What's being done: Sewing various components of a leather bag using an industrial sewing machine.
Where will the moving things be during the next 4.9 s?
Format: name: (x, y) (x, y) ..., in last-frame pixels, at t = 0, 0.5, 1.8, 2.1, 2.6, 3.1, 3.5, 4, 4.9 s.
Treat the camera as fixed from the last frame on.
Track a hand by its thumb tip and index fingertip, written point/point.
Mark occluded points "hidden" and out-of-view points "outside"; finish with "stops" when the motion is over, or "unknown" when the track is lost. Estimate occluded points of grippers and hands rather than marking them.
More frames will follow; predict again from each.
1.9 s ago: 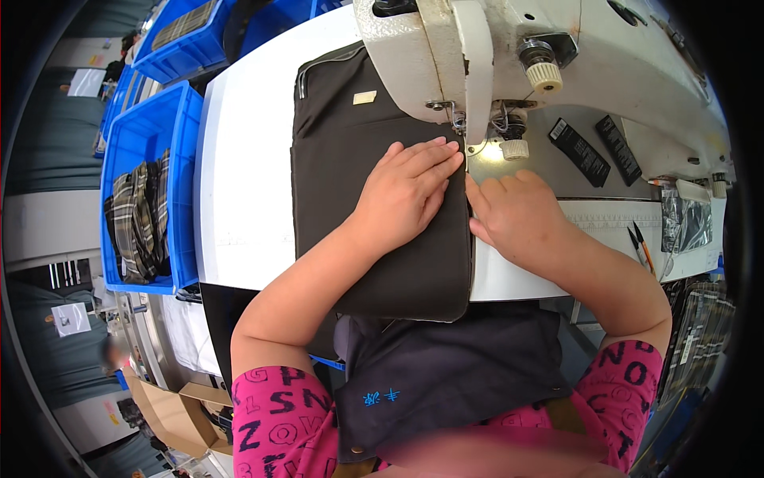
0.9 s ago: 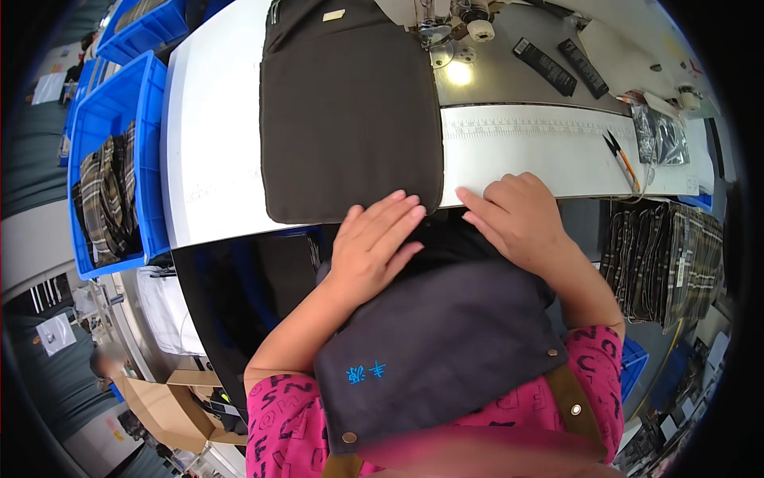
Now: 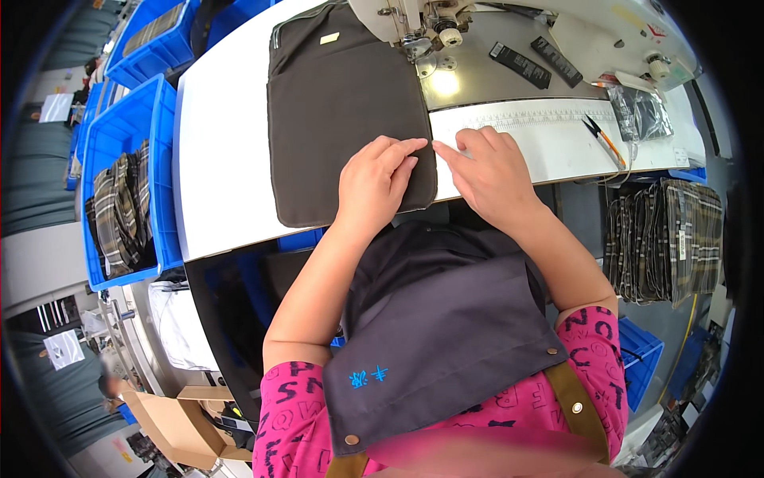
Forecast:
plaid bag panel with dark lining and white logo patch: (349, 117) (350, 109) (346, 112) (344, 100) (338, 79) (332, 65) (336, 72) (337, 70) (328, 63)
left hand: (410, 159)/(421, 144) (407, 158)/(422, 149) (426, 158)/(421, 106) (424, 143)/(415, 95) (414, 109)/(402, 73) (400, 88)/(396, 65) (402, 115)/(408, 91) (396, 117)/(410, 90) (391, 111)/(410, 92)
right hand: (458, 170)/(442, 147) (438, 208)/(432, 182) (446, 224)/(453, 207) (444, 216)/(449, 189) (438, 187)/(444, 155) (439, 158)/(437, 129) (443, 155)/(436, 124) (440, 152)/(435, 124) (432, 133)/(422, 104)

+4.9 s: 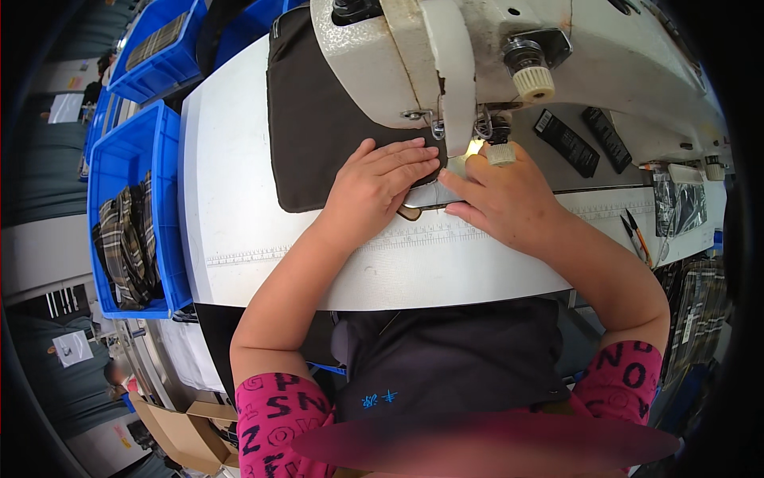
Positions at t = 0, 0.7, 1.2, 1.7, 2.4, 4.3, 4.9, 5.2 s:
plaid bag panel with dark lining and white logo patch: (340, 119) (337, 115) (337, 114) (334, 117) (325, 149) (316, 196) (324, 233) (402, 286)
left hand: (411, 182)/(434, 163) (412, 169)/(432, 149) (409, 170)/(436, 155) (410, 172)/(436, 152) (446, 181)/(438, 135) (431, 157)/(434, 126) (405, 317)/(433, 281) (261, 385)/(279, 333)
right hand: (455, 214)/(447, 180) (453, 196)/(448, 164) (456, 196)/(450, 165) (455, 195)/(450, 160) (465, 181)/(449, 150) (479, 177)/(449, 161) (462, 168)/(448, 144) (430, 275)/(405, 248)

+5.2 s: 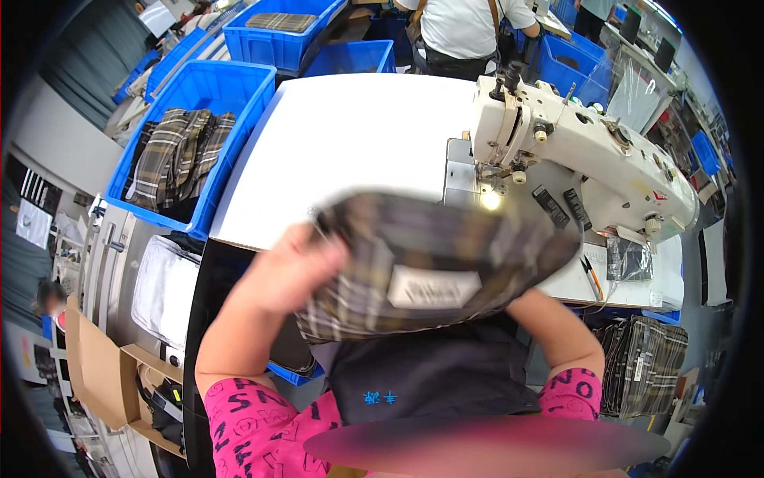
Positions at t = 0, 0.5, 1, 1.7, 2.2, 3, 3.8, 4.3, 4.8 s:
plaid bag panel with dark lining and white logo patch: (430, 263) (389, 245) (402, 242) (412, 233) (407, 228) stops
black printed care labels: (550, 206) (550, 206) (550, 206) (550, 206) (548, 205) (518, 220) (517, 225) (523, 228) (515, 231)
left hand: (345, 256)/(368, 230) (379, 166)/(370, 137) (452, 185)/(458, 167) (464, 185)/(463, 171) (512, 214)/(509, 211) (506, 213)/(515, 208) (504, 207)/(506, 203) (506, 216)/(509, 208) (497, 228)/(498, 216)
right hand: (442, 274)/(430, 248) (426, 327)/(417, 322) (429, 304)/(432, 304) (470, 319)/(471, 310) (549, 223)/(552, 211) (576, 221)/(578, 225) (532, 244)/(527, 230) (521, 244)/(537, 229) (522, 248)/(528, 242)

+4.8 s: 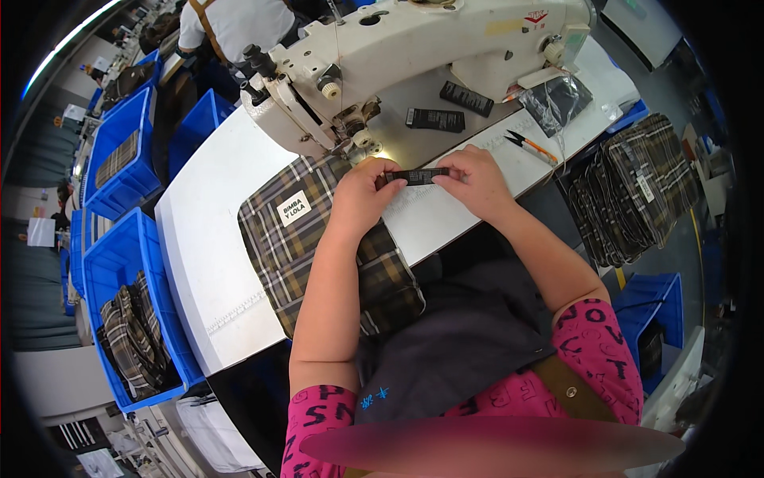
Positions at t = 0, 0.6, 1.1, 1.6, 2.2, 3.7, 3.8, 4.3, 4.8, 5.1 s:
black printed care labels: (417, 177) (417, 181) (422, 184) (388, 187) (324, 188) (347, 181) (348, 181) (349, 180) (346, 170) (346, 170)
left hand: (401, 184)/(394, 173) (405, 189)/(400, 175) (426, 187)/(422, 183) (382, 187)/(376, 184) (315, 182)/(316, 187) (339, 180)/(335, 183) (339, 180)/(335, 182) (346, 201)/(350, 177) (345, 193)/(345, 173) (344, 191)/(345, 171)
right hand: (438, 182)/(440, 172) (440, 183)/(442, 176) (437, 187)/(442, 181) (435, 191)/(441, 188) (386, 234)/(365, 208) (394, 236)/(368, 191) (394, 236)/(368, 191) (394, 234)/(366, 189) (391, 228)/(365, 182) (391, 226)/(366, 181)

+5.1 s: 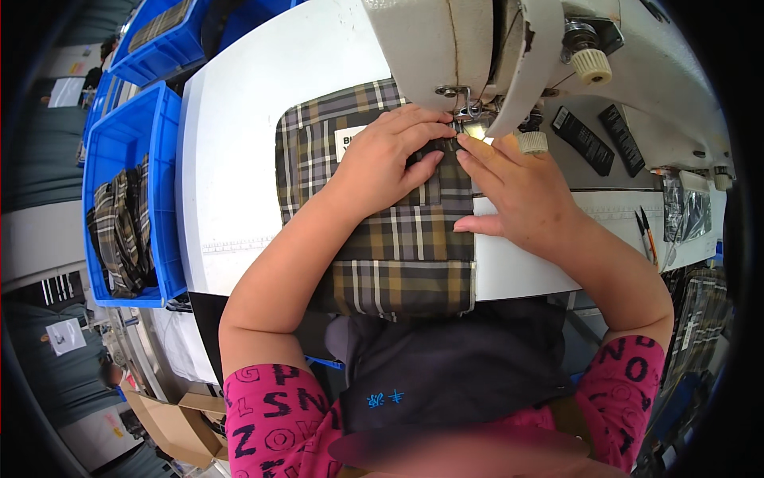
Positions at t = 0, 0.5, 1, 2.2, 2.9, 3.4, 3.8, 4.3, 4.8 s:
plaid bag panel with dark lining and white logo patch: (382, 206) (383, 200) (381, 205) (381, 204) (385, 199) (392, 205) (363, 222) (357, 224) (682, 355)
black printed care labels: (451, 135) (450, 132) (451, 136) hidden hidden (394, 99) (312, 100) (331, 160) (667, 280)
left hand: (435, 157)/(447, 133) (434, 150)/(444, 127) (436, 154)/(451, 133) (429, 137)/(444, 127) (426, 113)/(437, 95) (358, 73)/(350, 56) (282, 100)/(272, 90) (260, 150)/(257, 149) (595, 307)/(591, 283)
right hand: (469, 226)/(467, 159) (506, 142)/(513, 136) (548, 91)/(528, 129) (497, 167)/(472, 145) (499, 164)/(471, 143) (500, 207)/(488, 187) (451, 307)/(461, 295) (443, 286)/(439, 268) unknown

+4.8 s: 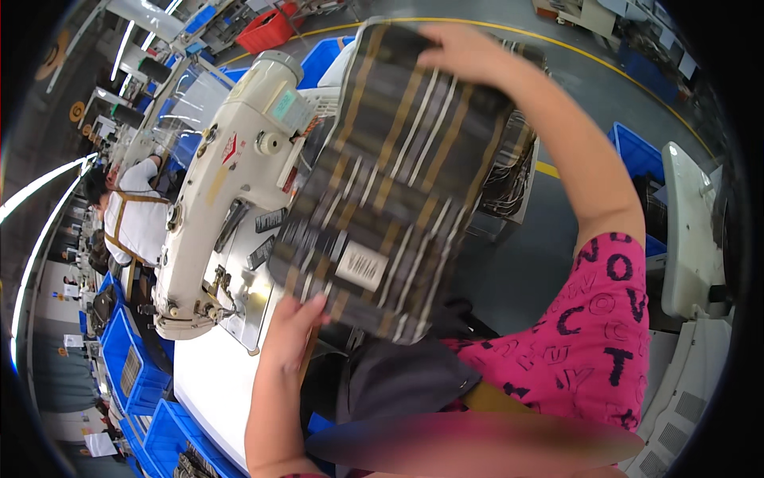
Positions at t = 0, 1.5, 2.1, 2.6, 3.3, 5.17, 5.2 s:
plaid bag panel with dark lining and white logo patch: (394, 185) (427, 181) (427, 181) (427, 181) (427, 181) hidden hidden
plaid bag panel with white strip: hidden hidden outside outside (277, 403) (262, 398) (259, 396)
left hand: (319, 295)/(320, 287) (226, 390)/(231, 379) outside outside (281, 410)/(282, 411) (262, 429)/(246, 430) (261, 433)/(246, 435)
right hand: (419, 61)/(419, 43) (305, 369)/(299, 367) (292, 348)/(291, 347) (290, 350)/(290, 348) (263, 372)/(251, 370) (286, 355)/(261, 348) (286, 353)/(261, 346)

